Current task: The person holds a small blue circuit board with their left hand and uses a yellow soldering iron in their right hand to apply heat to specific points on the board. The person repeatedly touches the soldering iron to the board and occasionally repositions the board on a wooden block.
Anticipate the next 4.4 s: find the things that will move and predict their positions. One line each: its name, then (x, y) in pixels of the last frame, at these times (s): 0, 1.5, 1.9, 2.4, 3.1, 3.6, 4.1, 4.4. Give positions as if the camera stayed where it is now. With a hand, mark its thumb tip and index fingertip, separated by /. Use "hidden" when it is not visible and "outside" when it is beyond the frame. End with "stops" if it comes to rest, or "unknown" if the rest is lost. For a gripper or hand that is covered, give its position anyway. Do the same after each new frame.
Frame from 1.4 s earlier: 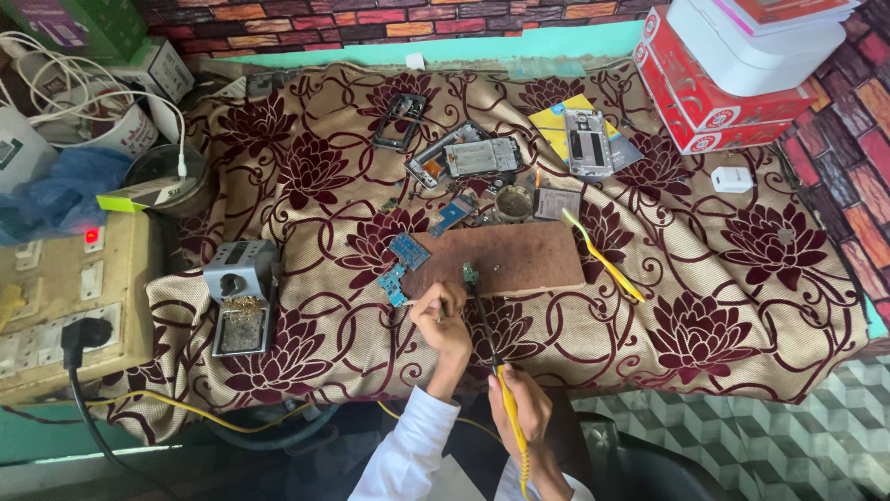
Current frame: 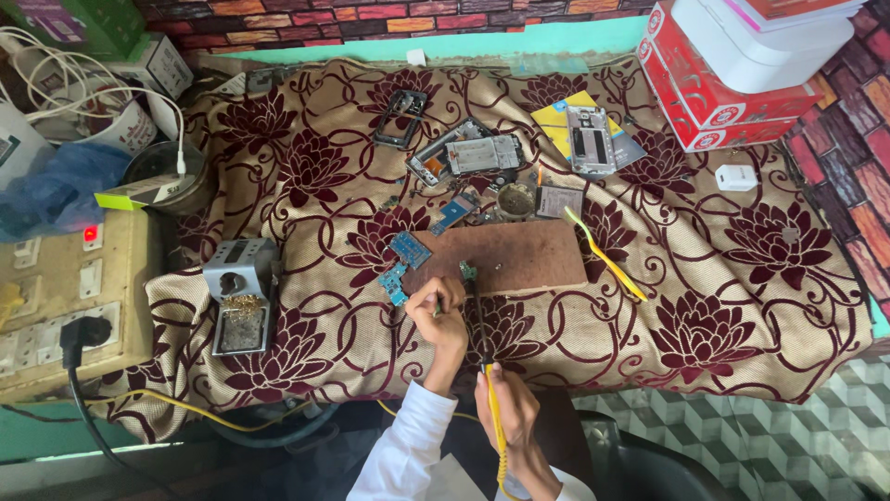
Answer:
yellow soldering iron: (491, 387) (545, 362) (535, 353) (520, 263) (521, 291) (579, 290) (585, 288) (601, 282)
left hand: (427, 297)/(443, 307) (425, 292)/(441, 305) (426, 292)/(443, 305) (430, 286)/(442, 304) (436, 281)/(443, 300) stops
right hand: (482, 375)/(492, 361) (520, 339)/(529, 353) (510, 332)/(522, 348) (501, 259)/(525, 266) (502, 294)/(518, 291) (553, 283)/(564, 287) (573, 301)/(580, 278) (591, 284)/(597, 270)

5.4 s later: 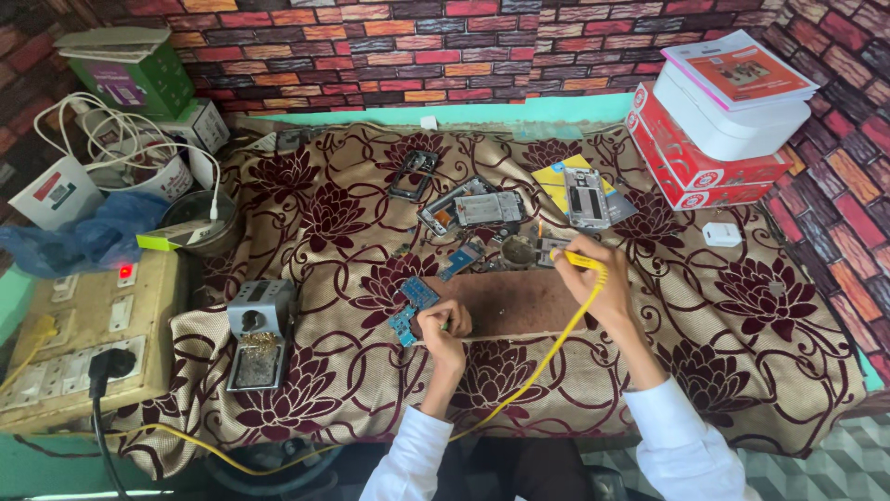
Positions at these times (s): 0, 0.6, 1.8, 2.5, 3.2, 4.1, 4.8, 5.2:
yellow soldering iron: (573, 257) (563, 326) (537, 322) (551, 340) (545, 333) (543, 327) (541, 331) (535, 335)
right hand: (557, 251)/(567, 259) (548, 323)/(564, 331) (517, 315)/(536, 326) (535, 335)/(555, 347) (529, 328)/(552, 339) (526, 324)/(550, 331) (522, 325)/(547, 332) (522, 339)/(544, 340)

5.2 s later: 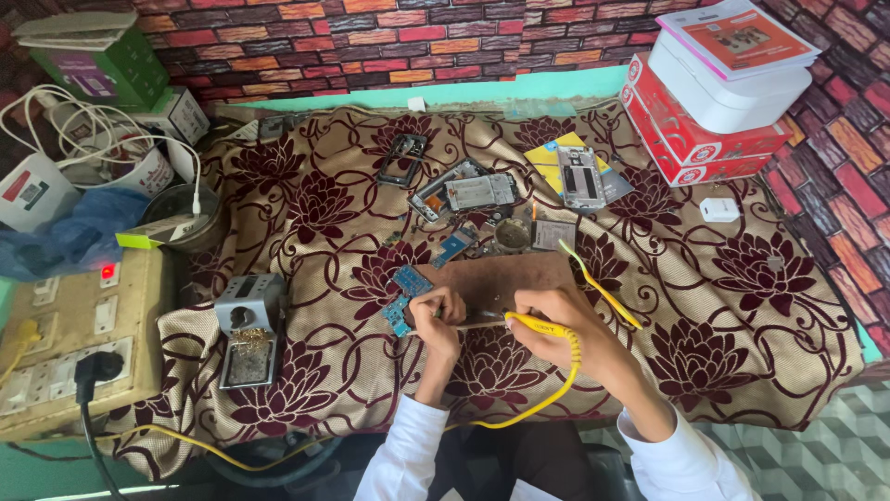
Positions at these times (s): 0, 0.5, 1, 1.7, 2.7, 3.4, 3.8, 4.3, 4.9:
yellow soldering iron: (526, 320) (523, 324) (556, 321) (544, 322) (539, 300) (538, 303) (531, 310) (532, 294) (523, 309)
right hand: (512, 325)/(534, 325) (509, 325)/(534, 325) (539, 321)/(559, 328) (530, 324)/(549, 331) (522, 306)/(544, 308) (519, 307)/(540, 310) (513, 321)/(531, 314) (513, 293)/(541, 298) (507, 320)/(530, 312)

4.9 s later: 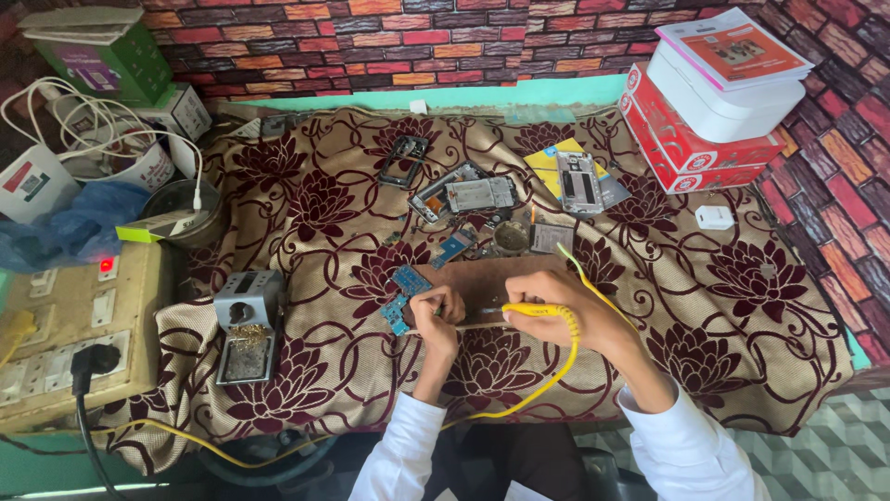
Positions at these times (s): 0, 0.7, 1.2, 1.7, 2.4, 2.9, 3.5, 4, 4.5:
yellow soldering iron: (523, 308) (516, 301) (518, 295) (514, 308) (520, 292) (522, 300) (573, 312) (556, 335) (556, 332)
thin green-handled tool: (441, 310) (442, 312) (444, 314) (442, 313) (443, 312) (442, 311) (430, 305) (429, 297) (426, 305)
left hand: (435, 299)/(441, 318) (437, 299)/(442, 319) (436, 301)/(442, 321) (436, 300)/(441, 319) (437, 299)/(442, 319) (436, 296)/(442, 318) (418, 292)/(430, 310) (418, 281)/(430, 298) (416, 292)/(427, 310)
right hand: (506, 318)/(529, 310) (498, 306)/(525, 298) (501, 291)/(529, 289) (498, 317)/(522, 306) (502, 292)/(526, 291) (504, 299)/(527, 297) (557, 307)/(569, 319) (539, 330)/(551, 338) (538, 326)/(552, 337)

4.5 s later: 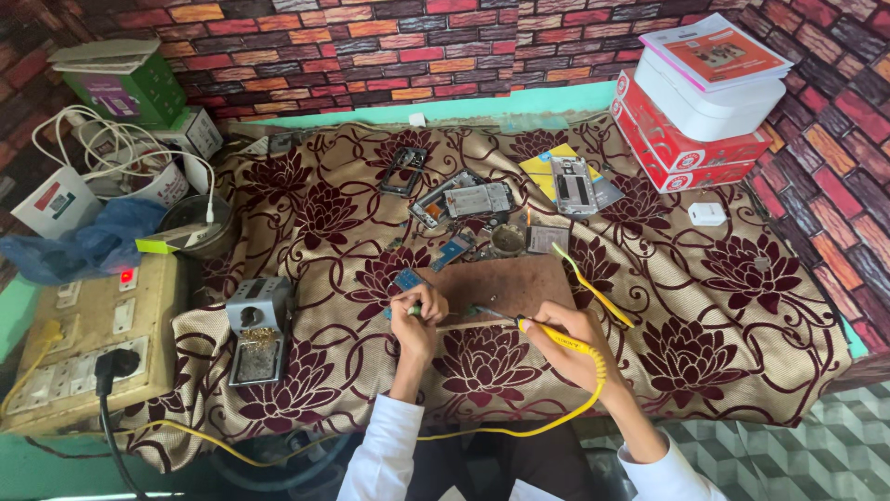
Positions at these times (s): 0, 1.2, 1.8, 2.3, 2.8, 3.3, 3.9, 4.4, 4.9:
yellow soldering iron: (545, 331) (552, 333) (544, 332) (536, 325) (560, 332) (555, 334) (560, 328) (566, 319) (568, 324)
thin green-handled tool: (420, 309) (436, 312) stops
left hand: (410, 296)/(421, 314) (430, 297)/(440, 316) stops
right hand: (527, 325)/(541, 336) (536, 329)/(546, 335) (527, 328)/(541, 336) (517, 320)/(540, 327) (547, 325)/(561, 336) (539, 329)/(552, 340) (543, 330)/(555, 337) (549, 320)/(562, 331) (555, 332)/(556, 333)

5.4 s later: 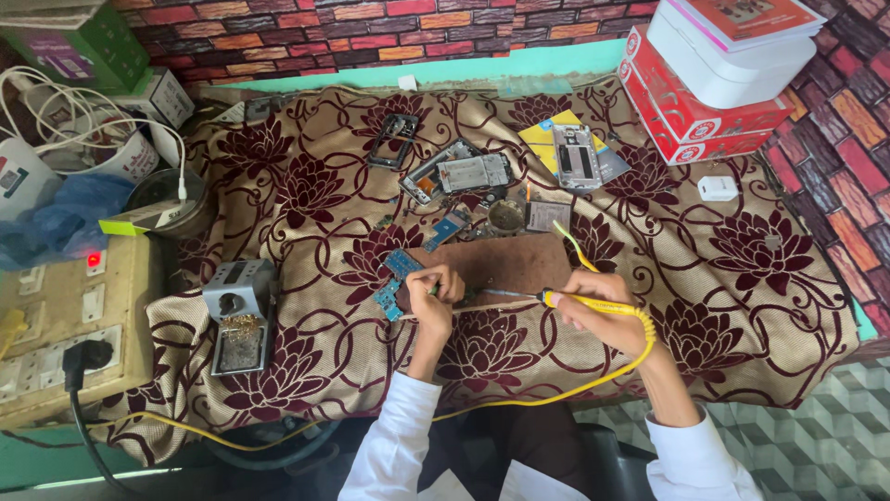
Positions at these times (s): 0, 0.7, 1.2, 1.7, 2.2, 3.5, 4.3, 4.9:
yellow soldering iron: (573, 301) (571, 301) (572, 302) (570, 307) (568, 309) (574, 322) (575, 344) (571, 337)
thin green-handled tool: (435, 289) (420, 288) (429, 295) (458, 293) stops
left hand: (430, 274)/(437, 294) (406, 273)/(419, 295) (435, 287)/(438, 304) (472, 294)/(459, 290) (467, 300)/(459, 296) (450, 299)/(457, 291) stops
right hand: (556, 302)/(568, 313) (550, 304)/(567, 312) (553, 304)/(570, 314) (549, 309)/(569, 320) (547, 309)/(565, 320) (559, 329)/(559, 323) (565, 344)/(565, 339) (557, 337)/(563, 336)

